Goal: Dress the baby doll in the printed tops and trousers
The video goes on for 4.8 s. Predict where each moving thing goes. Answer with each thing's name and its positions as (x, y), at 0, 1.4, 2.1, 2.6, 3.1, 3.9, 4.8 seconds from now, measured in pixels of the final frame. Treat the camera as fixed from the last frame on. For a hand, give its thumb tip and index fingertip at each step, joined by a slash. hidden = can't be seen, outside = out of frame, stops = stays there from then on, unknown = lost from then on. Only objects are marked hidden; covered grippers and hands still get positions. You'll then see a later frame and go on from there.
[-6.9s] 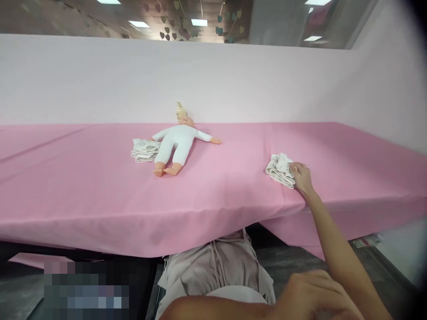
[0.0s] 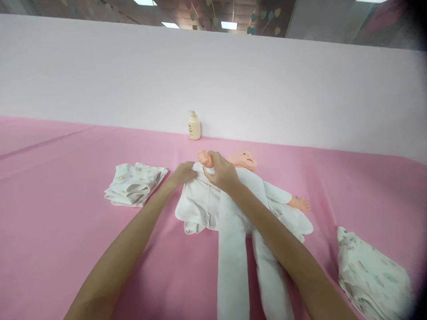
baby doll with white body: (244, 197) (244, 213) stops
white printed baby top: (210, 203) (206, 204) (211, 205) (215, 200) (221, 203) (223, 207) (227, 195)
right hand: (206, 169)/(206, 157) (262, 167)/(260, 172) (239, 178)/(241, 182) (237, 177)/(244, 188) (238, 178)/(240, 182) (236, 180)/(237, 182) (244, 177)/(249, 183)

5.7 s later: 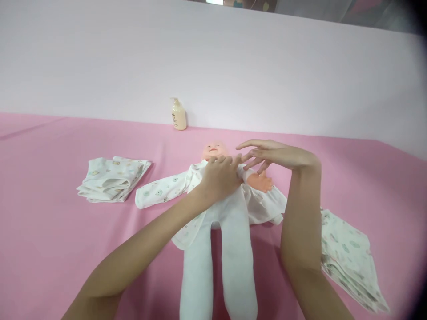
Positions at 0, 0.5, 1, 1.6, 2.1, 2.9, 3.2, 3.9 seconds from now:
baby doll with white body: (218, 206) (217, 199) (213, 201) (211, 206) (213, 208) (213, 208) (213, 208) (220, 230)
white printed baby top: (200, 188) (199, 185) (198, 183) (201, 180) (199, 196) (219, 180) (215, 205) (221, 212)
left hand: (239, 175)/(238, 162) (253, 171)/(249, 169) (249, 163)/(243, 144) (249, 166)/(243, 159) (235, 159)/(234, 163) (217, 162)/(206, 164) (207, 171)/(208, 166) (207, 210)/(201, 187)

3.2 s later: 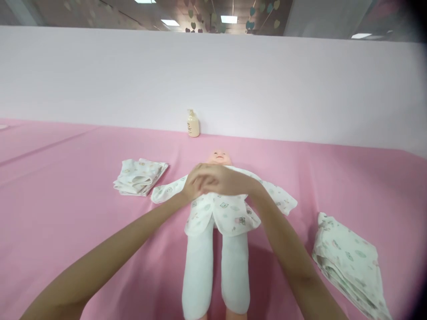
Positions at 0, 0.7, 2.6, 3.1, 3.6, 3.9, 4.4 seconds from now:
baby doll with white body: (218, 206) (223, 221) (225, 259) stops
white printed baby top: (220, 201) (224, 206) (264, 242) (278, 258) hidden hidden hidden
white printed baby trousers: (348, 260) (348, 260) (348, 260) (348, 260) (338, 265) outside outside
left hand: (215, 174)/(216, 169) (214, 206)/(210, 187) (164, 189)/(166, 183) (200, 215)/(202, 206) (202, 224)/(206, 217) unknown
right hand: (205, 189)/(190, 189) (239, 208)/(246, 193) (296, 205)/(293, 202) (260, 209)/(259, 198) (370, 294)/(364, 278) unknown

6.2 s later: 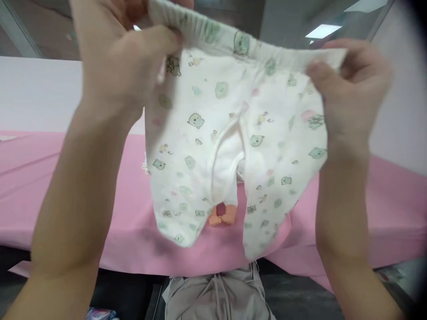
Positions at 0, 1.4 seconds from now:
white printed baby trousers: (237, 129) (220, 198)
left hand: (174, 26)/(188, 15) (209, 162)/(209, 162)
right hand: (311, 65)/(315, 50) (214, 164)/(213, 164)

